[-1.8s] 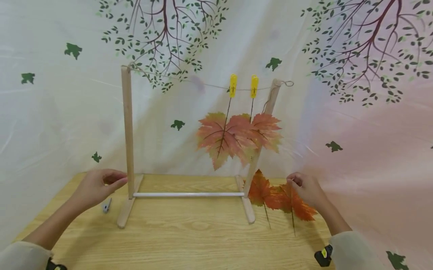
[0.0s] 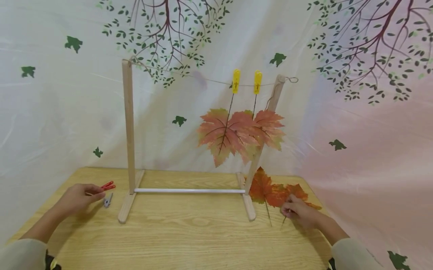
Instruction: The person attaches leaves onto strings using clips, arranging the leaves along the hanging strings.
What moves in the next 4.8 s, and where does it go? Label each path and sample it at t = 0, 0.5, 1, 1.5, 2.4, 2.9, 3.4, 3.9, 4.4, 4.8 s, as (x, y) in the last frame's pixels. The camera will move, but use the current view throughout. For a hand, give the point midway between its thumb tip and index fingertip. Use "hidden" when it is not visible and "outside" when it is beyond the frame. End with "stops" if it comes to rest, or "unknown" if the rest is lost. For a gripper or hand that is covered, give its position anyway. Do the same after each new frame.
orange maple leaf: (295, 195) (298, 199) (300, 225) (294, 224) (266, 223) (248, 221) (231, 216) (217, 212) (201, 205) (195, 193)
gray clothespin: (108, 200) (108, 200) (108, 200) (108, 200) (109, 196) (110, 194) (111, 184) (109, 172) (115, 142) (135, 127)
left hand: (105, 193) (105, 193) (104, 194) (109, 194) (115, 194) (116, 189) (115, 183) (114, 166) (117, 136) (138, 121)
right hand: (285, 207) (284, 211) (280, 207) (273, 204) (245, 201) (230, 199) (217, 193) (205, 188) (193, 177) (187, 168)

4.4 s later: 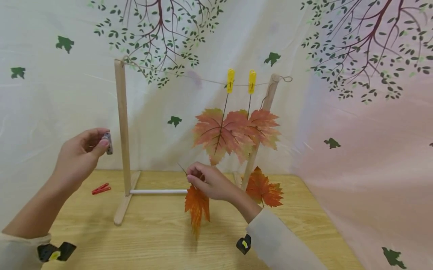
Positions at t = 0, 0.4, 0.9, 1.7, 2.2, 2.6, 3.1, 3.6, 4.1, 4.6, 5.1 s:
orange maple leaf: (197, 205) (190, 194) (188, 176) (187, 146) (192, 139) (194, 139) (195, 141) (197, 142) (199, 141) stops
gray clothespin: (108, 143) (129, 128) (149, 109) (166, 71) (177, 56) (190, 60) (200, 69) (201, 69) (202, 70) (201, 73) (200, 75)
left hand: (111, 138) (132, 122) (153, 103) (170, 64) (180, 46) (191, 51) (202, 59) (203, 59) (204, 60) (203, 63) (202, 66)
right hand: (189, 178) (182, 168) (183, 151) (190, 114) (198, 107) stops

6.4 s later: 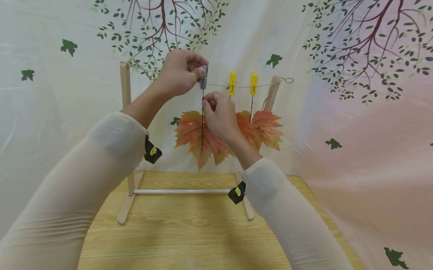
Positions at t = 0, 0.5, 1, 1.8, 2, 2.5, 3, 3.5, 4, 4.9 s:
gray clothespin: (204, 77) (206, 79) (206, 80) (206, 84) (207, 85) (208, 82) stops
left hand: (206, 68) (208, 70) (212, 71) (212, 75) (212, 76) (208, 72) (202, 71) (189, 84) (162, 107) (108, 148)
right hand: (203, 102) (204, 100) (206, 102) (206, 106) (206, 106) (206, 108) (214, 106) (237, 108) (264, 122) (278, 170)

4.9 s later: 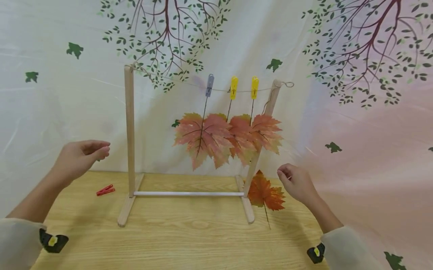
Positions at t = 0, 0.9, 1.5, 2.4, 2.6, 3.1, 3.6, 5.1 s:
orange maple leaf: (265, 193) (265, 193) (264, 191) (283, 198) (287, 200) (288, 210) (281, 237) (270, 227)
red clothespin: (106, 191) (106, 191) (107, 189) (112, 187) (111, 188) (111, 186) (113, 186) (109, 177)
left hand: (111, 148) (106, 185) (104, 189) (112, 188) (113, 189) (118, 187) (118, 189) (112, 177)
right hand: (278, 173) (268, 208) (264, 215) unknown

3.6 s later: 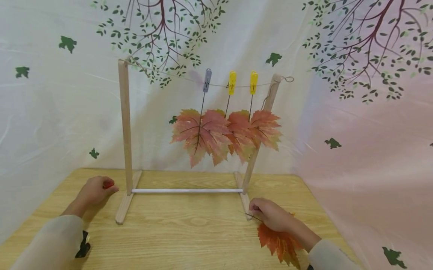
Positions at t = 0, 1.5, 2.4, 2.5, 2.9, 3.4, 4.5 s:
orange maple leaf: (279, 240) (265, 228) (219, 202) (215, 199) (199, 192) (187, 177) (176, 146)
red clothespin: (108, 184) (102, 175) (124, 159) (126, 158) (138, 149) (142, 137) (149, 91)
left hand: (116, 186) (109, 174) (128, 160) (131, 159) (141, 150) (145, 133) (153, 84)
right hand: (252, 212) (236, 203) (207, 182) (205, 179) (193, 166) (186, 148) (178, 114)

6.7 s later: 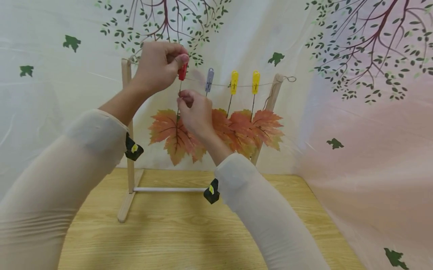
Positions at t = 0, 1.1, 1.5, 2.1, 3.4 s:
left hand: (189, 59) (187, 64) (188, 63) (191, 64) (172, 64)
right hand: (178, 97) (181, 92) (182, 91) (181, 95) (201, 101)

